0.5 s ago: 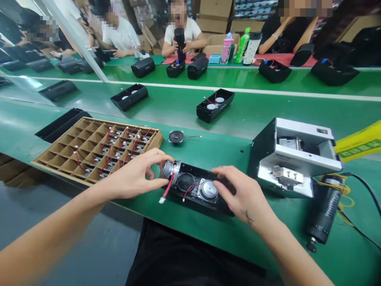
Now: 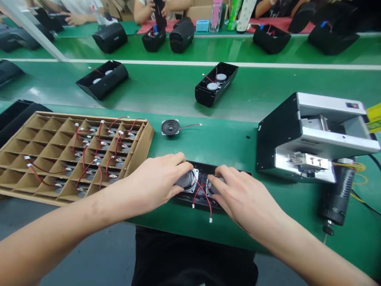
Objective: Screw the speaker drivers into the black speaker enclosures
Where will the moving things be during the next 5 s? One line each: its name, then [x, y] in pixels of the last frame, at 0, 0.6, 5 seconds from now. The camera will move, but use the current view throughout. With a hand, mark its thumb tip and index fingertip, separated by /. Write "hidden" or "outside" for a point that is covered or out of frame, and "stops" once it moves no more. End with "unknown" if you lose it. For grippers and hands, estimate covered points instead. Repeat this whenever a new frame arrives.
black speaker enclosure: [204, 188] [205, 188] [224, 182]
left hand: [179, 185]/[187, 174] [183, 188]/[194, 178] unknown

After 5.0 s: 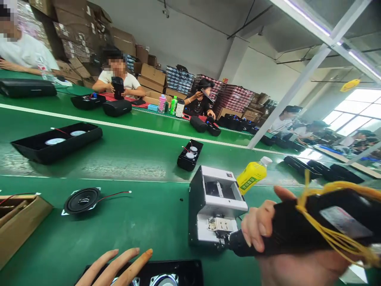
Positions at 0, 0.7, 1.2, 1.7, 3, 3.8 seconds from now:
black electric screwdriver with yellow cord: [310, 226] [217, 228] [194, 228] [189, 254] [199, 253] [186, 262]
right hand: [380, 254]/[279, 192] [232, 222]/[187, 202] [209, 238]/[174, 206] [187, 245]/[154, 236] [230, 247]/[174, 218] [214, 251]/[157, 232]

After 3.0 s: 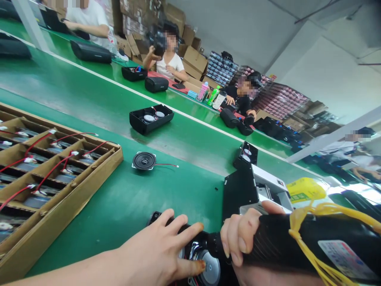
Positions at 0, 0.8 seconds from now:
black electric screwdriver with yellow cord: [301, 245] [292, 246]
right hand: [339, 254]/[269, 203] [326, 250]/[251, 209]

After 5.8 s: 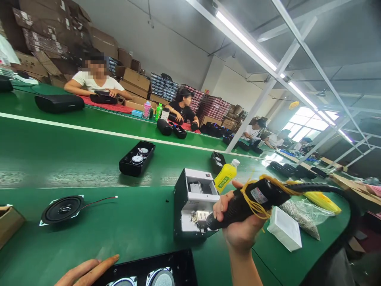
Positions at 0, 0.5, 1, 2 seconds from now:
black electric screwdriver with yellow cord: [247, 203] [223, 215] [128, 225] [115, 229]
right hand: [270, 209]/[233, 184] [268, 225]/[203, 187] [138, 238]/[116, 207] [123, 239]/[103, 216]

